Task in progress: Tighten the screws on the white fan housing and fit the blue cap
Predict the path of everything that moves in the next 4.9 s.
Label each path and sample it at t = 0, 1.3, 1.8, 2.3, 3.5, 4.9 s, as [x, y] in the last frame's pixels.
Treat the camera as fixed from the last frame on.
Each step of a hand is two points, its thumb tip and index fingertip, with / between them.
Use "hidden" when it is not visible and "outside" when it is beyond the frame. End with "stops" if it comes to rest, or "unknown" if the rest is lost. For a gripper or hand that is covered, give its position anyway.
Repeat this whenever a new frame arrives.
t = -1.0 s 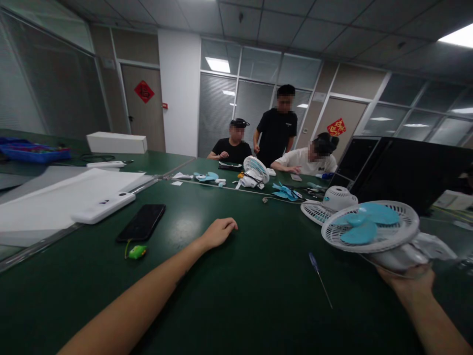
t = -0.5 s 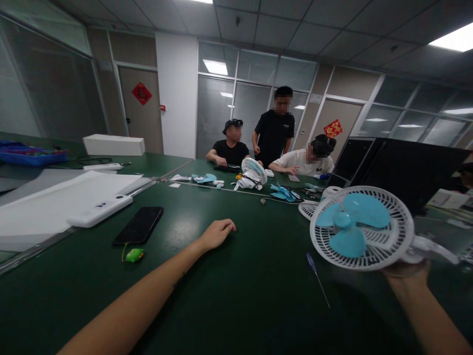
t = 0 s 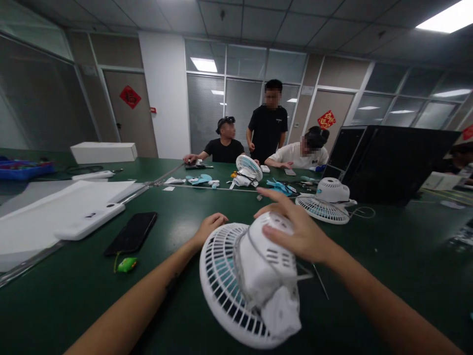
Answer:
white fan with blue blades: [255, 276] [244, 294] [244, 294] [244, 294] [244, 294] [248, 293]
left hand: [229, 221]/[229, 217] [230, 220]/[230, 218] [231, 221]/[231, 218] [231, 221]/[231, 221] [228, 216]/[229, 221] [265, 239]/[271, 249]
right hand: [263, 231]/[257, 193] [374, 262]/[365, 262] [403, 280]/[395, 273] unknown

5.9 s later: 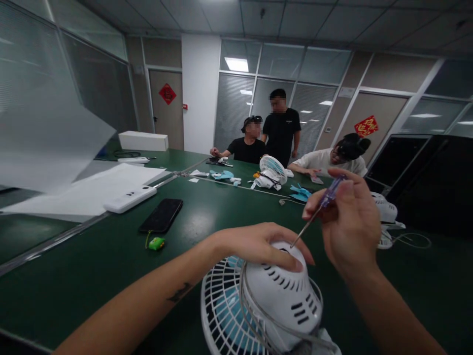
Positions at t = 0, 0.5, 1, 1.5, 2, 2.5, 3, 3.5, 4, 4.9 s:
left hand: [302, 270]/[313, 269] [293, 268]/[312, 267] [300, 273]/[309, 266] [298, 273]/[305, 269] [301, 272]/[308, 273] [312, 280]/[306, 272] [312, 276]/[310, 278] [318, 280]/[308, 275] [312, 279]/[305, 274] [309, 276]/[306, 274]
right hand: [339, 175]/[326, 173] [358, 187]/[350, 178] [343, 197]/[337, 185] [343, 208]/[339, 190] [332, 205]/[332, 189] [322, 212]/[330, 192] [336, 216]/[331, 199] [333, 208]/[329, 193] [331, 211]/[320, 188] [323, 209]/[320, 180]

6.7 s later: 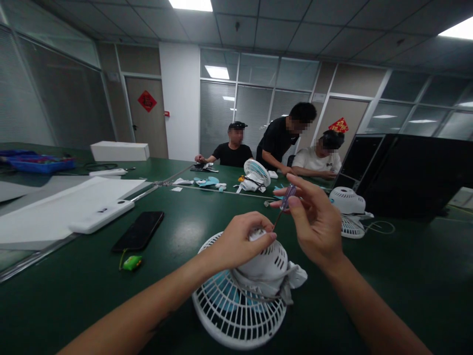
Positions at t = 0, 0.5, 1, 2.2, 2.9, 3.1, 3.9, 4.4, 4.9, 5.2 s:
screwdriver with translucent purple handle: [282, 209] [303, 201] [308, 265] [309, 275] hidden hidden hidden hidden hidden hidden
round blue cap: [360, 318] [360, 318] [360, 318] [353, 309] [259, 227] [261, 229] [260, 231] [281, 227] [279, 229] [277, 230]
left hand: [276, 235]/[274, 238] [276, 237]/[266, 244] [278, 237]/[268, 248] [279, 242]/[274, 239] [282, 258]/[266, 203] [281, 256]/[268, 206] [265, 218]/[267, 223] [269, 218]/[267, 227] [270, 219]/[268, 229] [273, 222]/[268, 232]
right hand: [287, 200]/[285, 178] [307, 183]/[330, 182] [314, 264]/[331, 278] [350, 310]/[341, 289] [266, 234]/[267, 221] [269, 237]/[269, 223] [269, 212]/[266, 221] [267, 251]/[260, 224] stops

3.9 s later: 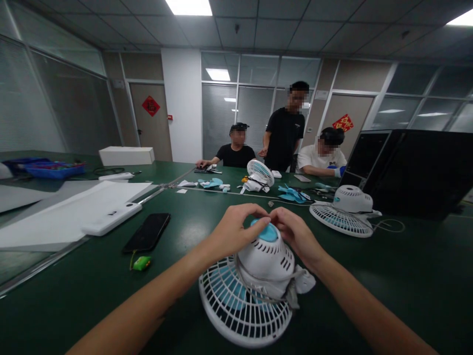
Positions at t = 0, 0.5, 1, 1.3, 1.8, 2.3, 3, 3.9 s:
round blue cap: [265, 231] [281, 227] [280, 229] [278, 230] [278, 233] [273, 231] [277, 235] [274, 235]
left hand: [270, 218]/[272, 223] [273, 218]/[272, 227] [274, 219]/[272, 229] [278, 222]/[273, 232] [276, 224]/[275, 230] [273, 223]/[275, 226] [276, 226]/[269, 225] [283, 242]/[280, 238]
right hand: [273, 212]/[271, 221] [272, 251]/[264, 224] [270, 249]/[264, 226] [271, 250]/[264, 226] [270, 250]/[265, 226] [270, 250]/[264, 226] [270, 249]/[264, 224] [269, 251]/[268, 231]

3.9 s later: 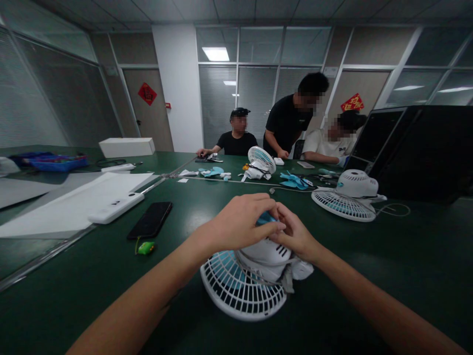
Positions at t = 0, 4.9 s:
white fan with blue blades: [253, 262] [444, 267]
round blue cap: [266, 219] [467, 227]
left hand: [279, 226]/[276, 223] [250, 222]/[250, 224]
right hand: [265, 235]/[265, 216] [461, 217]/[468, 232]

